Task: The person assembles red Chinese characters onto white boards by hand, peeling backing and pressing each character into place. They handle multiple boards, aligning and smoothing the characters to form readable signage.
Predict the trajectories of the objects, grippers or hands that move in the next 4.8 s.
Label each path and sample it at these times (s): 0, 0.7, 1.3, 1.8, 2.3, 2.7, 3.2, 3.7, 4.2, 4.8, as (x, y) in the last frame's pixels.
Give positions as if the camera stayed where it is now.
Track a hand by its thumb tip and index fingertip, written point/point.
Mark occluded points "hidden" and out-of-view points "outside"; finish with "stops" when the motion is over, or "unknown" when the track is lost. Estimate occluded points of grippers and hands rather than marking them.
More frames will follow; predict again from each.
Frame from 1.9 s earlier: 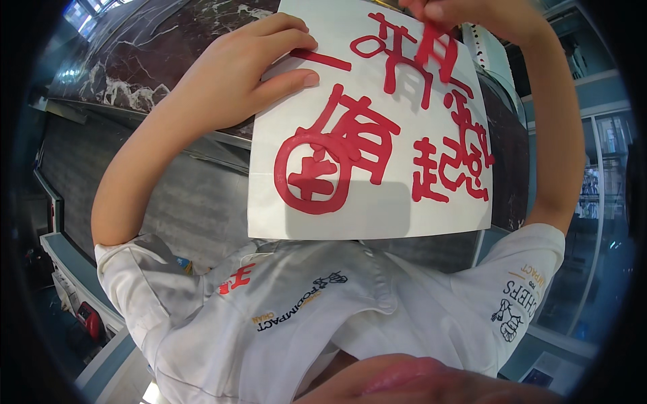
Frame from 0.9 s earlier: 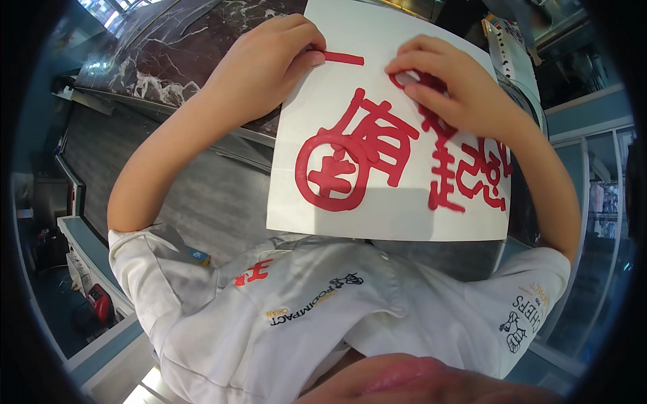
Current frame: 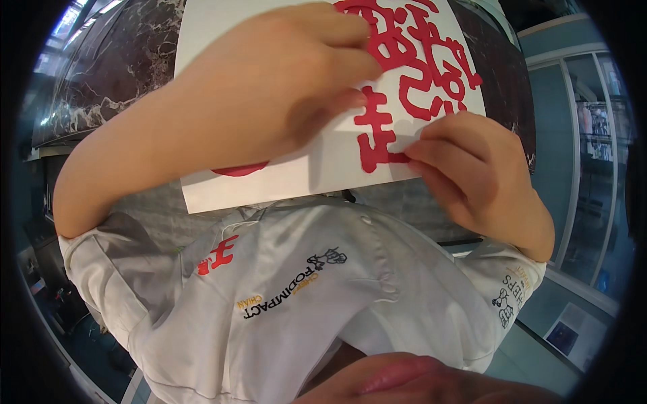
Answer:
red 走 radical of 起: (376, 131) (305, 10) outside outside outside stops
red 己 piece of 起: (417, 93) (414, 100) outside outside outside stops
red 月 piece: (387, 61) (387, 61) (387, 61) (387, 61) (387, 61) (387, 61) (387, 61) (387, 61) (397, 123) (414, 110)
red circled 卡 character: (255, 138) (255, 138) (255, 138) (255, 138) (255, 138) (255, 138) (255, 138) (255, 138) (212, 113) (212, 119)
left hand: (345, 95)/(366, 72) outside outside outside (304, 40)/(325, 11) (358, 25)/(381, 4) outside (278, 81)/(303, 20) (241, 136)/(245, 23) (344, 58)/(351, 29)
right hand: (427, 170)/(422, 152) (416, 78)/(424, 73) outside outside (383, 1)/outside (459, 16)/(446, 9) (455, 35)/(440, 21) (437, 90)/(432, 62) (420, 105)/(425, 86) (437, 90)/(426, 70)

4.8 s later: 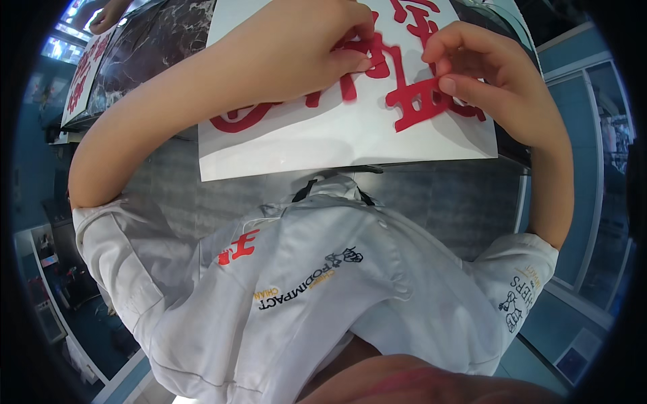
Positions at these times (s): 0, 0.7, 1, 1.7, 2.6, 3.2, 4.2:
red outer frame of 向: (372, 48) (364, 53) (367, 24) outside outside outside outside
small red ring 口: (326, 37) (326, 37) (326, 37) (326, 37) (349, 44) (349, 56) (349, 56)
red 月 piece: (420, 104) (438, 107) stops
left hand: (358, 59)/(363, 34) (361, 47)/(360, 32) (361, 15)/(367, 7) outside outside outside outside
right hand: (444, 87)/(432, 68) (428, 24)/(418, 21) (426, 7)/(415, 5) outside (341, 37)/(341, 35) (411, 31)/(400, 12) outside

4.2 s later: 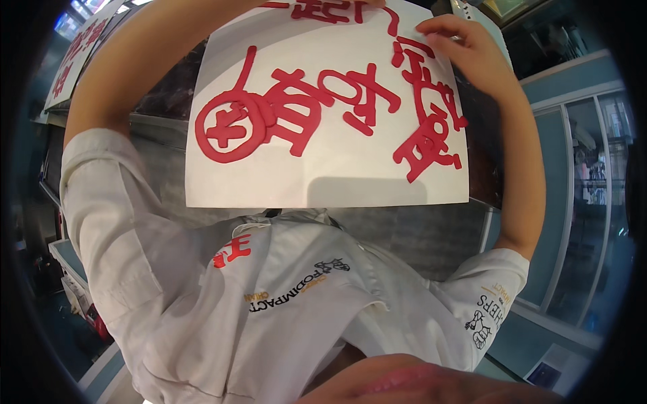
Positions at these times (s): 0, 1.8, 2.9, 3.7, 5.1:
small red ring 口: (340, 86) (369, 35) (374, 21) (374, 21) hidden
left hand: outside (377, 38)/(373, 31) outside (267, 10)/(266, 2) (366, 107)/(379, 82)
right hand: (432, 33)/(421, 30) (485, 70)/(477, 71) (412, 51)/(404, 45) (421, 44)/(409, 37) (446, 136)/(450, 124)

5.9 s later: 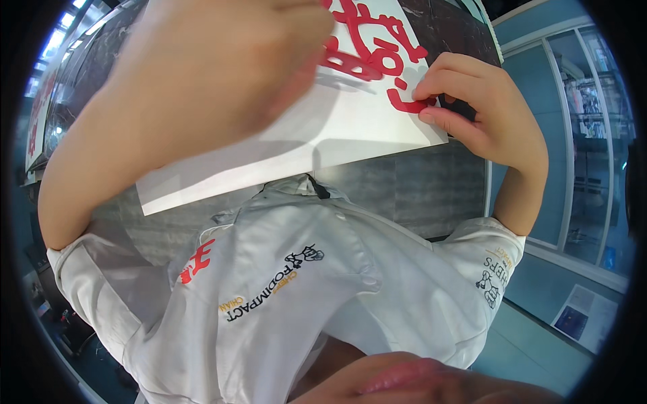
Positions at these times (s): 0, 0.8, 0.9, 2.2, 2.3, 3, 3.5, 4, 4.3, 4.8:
red 月 piece: (346, 63) (178, 36) (184, 44) (265, 95) stops
red bar with two prongs: (294, 44) (294, 44) (294, 44) (294, 44) (294, 44) (294, 44) (294, 44) (298, 49) (295, 52) outside
red character 你: (339, 3) (339, 3) (339, 3) (350, 5) (351, 7) (342, 8) (328, 29) (320, 34) stops
left hand: (286, 48)/(299, 40) (147, 38)/(149, 25) (143, 40)/(143, 24) (212, 219)/(167, 101) (207, 216)/(149, 89) (194, 172)/(150, 76) (187, 164)/(153, 80) (261, 76)/(259, 39) (238, 5)/(246, 0) (267, 13)/outside
right hand: (429, 115)/(429, 98) (432, 96)/(427, 83) (429, 101)/(423, 88) outside outside (346, 2)/outside (341, 25)/(333, 22) (331, 31)/(310, 23) (310, 27)/(306, 23) outside

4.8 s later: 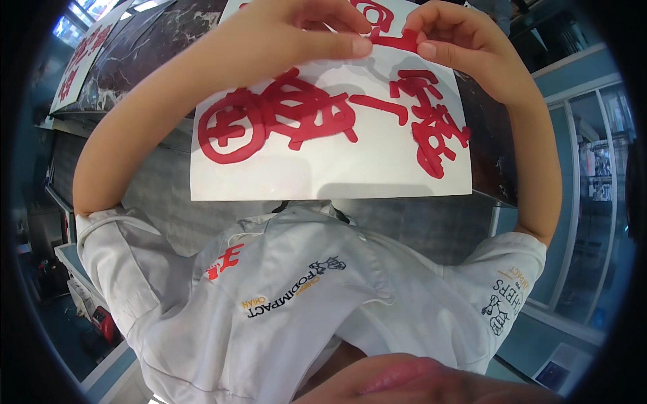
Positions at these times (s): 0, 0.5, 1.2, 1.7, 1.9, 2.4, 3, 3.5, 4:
red 月 piece: (323, 119) (323, 119) (323, 119) (320, 110) (313, 120) (392, 38) (413, 31) (395, 45) (396, 33)
red bar with two prongs: (394, 41) (411, 15) hidden hidden hidden hidden (394, 19) stops
left hand: (358, 52)/(359, 35) outside (232, 90)/(240, 63) (310, 115)/(336, 80) (328, 116)/(338, 89) (392, 13)/(393, 8) outside outside/(257, 0) (286, 113)/(310, 91)
right hand: (419, 50)/(404, 34) (428, 18)/(417, 13) (413, 11)/(411, 6) (396, 61)/(390, 57) (404, 70)/(397, 66) (414, 22)/(402, 24) (434, 18)/(425, 30) (413, 54)/(411, 42) (419, 69)/(412, 59)

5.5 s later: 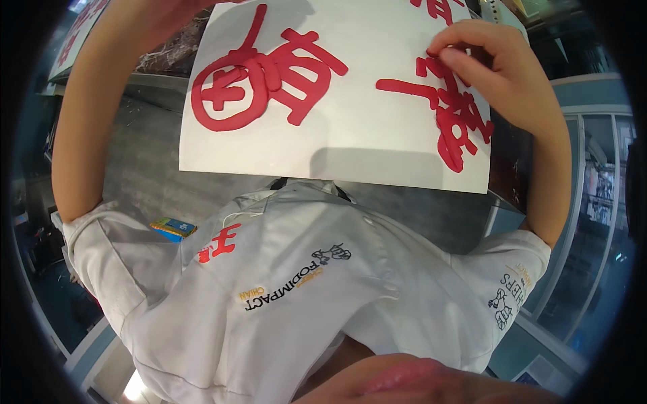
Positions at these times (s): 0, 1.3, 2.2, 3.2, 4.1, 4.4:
red hooked stroke: (408, 88) (459, 37) (460, 35) (468, 23) (468, 23) hidden
red circled 卡 character: (228, 92) (228, 92) (228, 92) (249, 82) (283, 85) (304, 87)
left hand: outside (459, 27)/(447, 25) outside (242, 121)/(236, 28) (263, 122)/(279, 66) (304, 129)/(323, 33)
right hand: (450, 59)/(443, 56) (463, 28)/(460, 22) (468, 45)/(466, 35) (460, 79)/(454, 52) (514, 72)/(501, 43) (496, 122)/(495, 105)

